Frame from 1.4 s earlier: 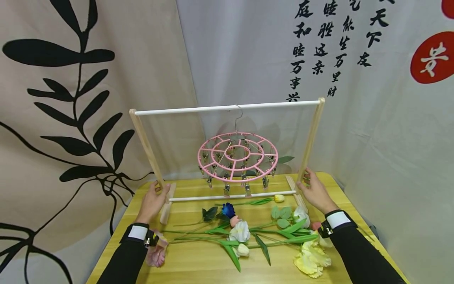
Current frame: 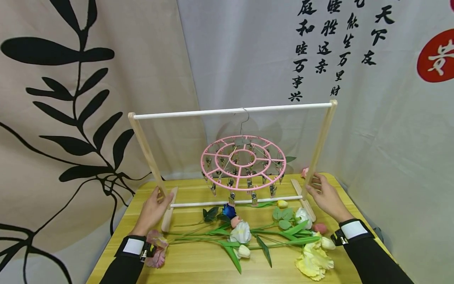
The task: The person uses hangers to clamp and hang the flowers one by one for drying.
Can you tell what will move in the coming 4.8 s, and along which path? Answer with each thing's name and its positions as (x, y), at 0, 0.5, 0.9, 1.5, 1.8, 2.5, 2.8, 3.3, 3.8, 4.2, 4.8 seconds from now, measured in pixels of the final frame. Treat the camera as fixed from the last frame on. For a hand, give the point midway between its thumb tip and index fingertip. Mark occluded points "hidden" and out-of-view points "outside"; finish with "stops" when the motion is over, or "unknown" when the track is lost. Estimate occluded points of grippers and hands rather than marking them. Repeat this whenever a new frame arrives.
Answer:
pink rose with long stem: (306, 174) (306, 174) (306, 174) (306, 174) (306, 174) (306, 174) (308, 178) (305, 182) (311, 174) (318, 171) (321, 158)
left hand: (164, 189) (164, 192) (164, 194) (164, 195) (164, 196) (177, 206) (189, 212) (205, 220) (219, 225) (224, 226) (237, 226)
right hand: (306, 179) (310, 182) (312, 184) (314, 185) (313, 188) (331, 202) (338, 209) (333, 215) (321, 207) (311, 203) (308, 196)

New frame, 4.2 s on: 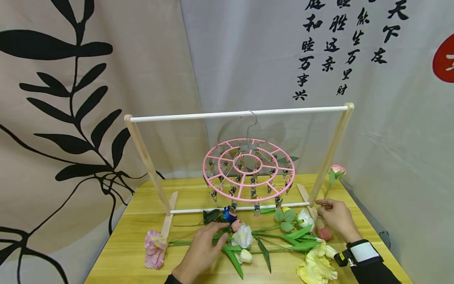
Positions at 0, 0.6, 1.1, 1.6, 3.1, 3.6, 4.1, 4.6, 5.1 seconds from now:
pink rose with long stem: (332, 181) (338, 169) (333, 175) (329, 190) (293, 220) (281, 225) (269, 225) (252, 222) (249, 222)
left hand: (226, 229) (238, 230) (236, 234) (239, 233) (259, 230) (271, 227) (264, 226) (252, 224) (249, 222)
right hand: (315, 206) (312, 198) (313, 192) (309, 195) (291, 186) (267, 201) (266, 203) (250, 210) (244, 208)

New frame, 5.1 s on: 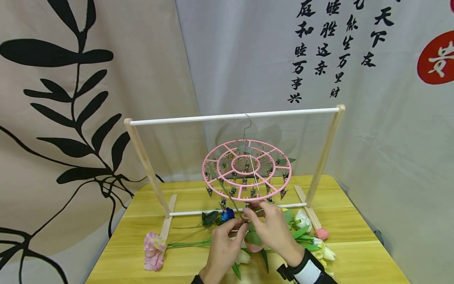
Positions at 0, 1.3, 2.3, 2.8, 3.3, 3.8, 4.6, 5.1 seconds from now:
pink rose with long stem: (243, 219) (235, 211) (236, 212) (237, 213) (229, 215) (220, 215) (212, 203) (212, 203)
left hand: (246, 222) (247, 221) (244, 221) (240, 218) (231, 213) (221, 209) (222, 220) (234, 241)
right hand: (241, 208) (244, 205) (240, 204) (240, 207) (244, 222) (254, 234) (264, 251) (269, 246)

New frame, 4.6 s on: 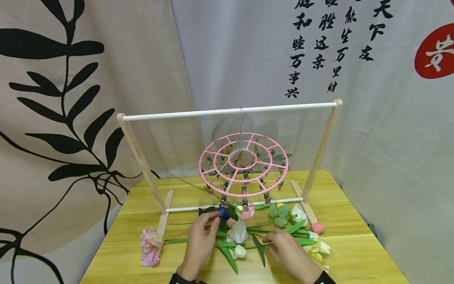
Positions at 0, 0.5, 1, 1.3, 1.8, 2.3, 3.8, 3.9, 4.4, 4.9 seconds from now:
white tulip with long leaves: (268, 244) (269, 244) (268, 241) (268, 238) (268, 228) (265, 220) (239, 224) stops
left hand: (219, 216) (231, 237) (236, 243) (233, 240) (230, 238) (242, 238) (240, 225) stops
right hand: (261, 246) (266, 241) (267, 241) (270, 239) (271, 233) (268, 223) (249, 209) (248, 206) (242, 206) (243, 207)

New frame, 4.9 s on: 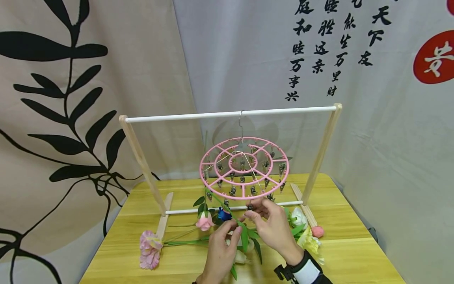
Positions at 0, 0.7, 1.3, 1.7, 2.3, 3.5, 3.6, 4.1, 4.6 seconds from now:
white tulip with long leaves: (240, 223) (243, 221) (244, 219) (244, 219) (244, 220) (237, 219) (236, 219) (229, 216) (221, 211)
left hand: (240, 226) (243, 222) (244, 222) (244, 221) (245, 222) (233, 215) (232, 215) (225, 213) (217, 208)
right hand: (243, 209) (244, 209) (244, 209) (242, 209) (240, 208) (247, 223) (248, 225) (253, 229) (253, 231)

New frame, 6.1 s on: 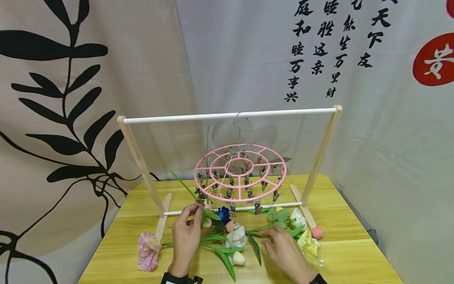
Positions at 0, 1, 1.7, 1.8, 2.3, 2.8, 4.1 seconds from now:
white tulip with long leaves: (204, 209) (214, 209) (231, 215) (231, 215) (231, 215) (231, 215) hidden
large yellow flower: (309, 248) (303, 248) (308, 248) (307, 247) (283, 234) (267, 230) (245, 241)
left hand: (199, 206) (214, 209) (219, 216) (220, 217) (223, 221) (239, 228) (241, 241)
right hand: (260, 240) (260, 234) (270, 225) (272, 223) (283, 214) (275, 223) (233, 222)

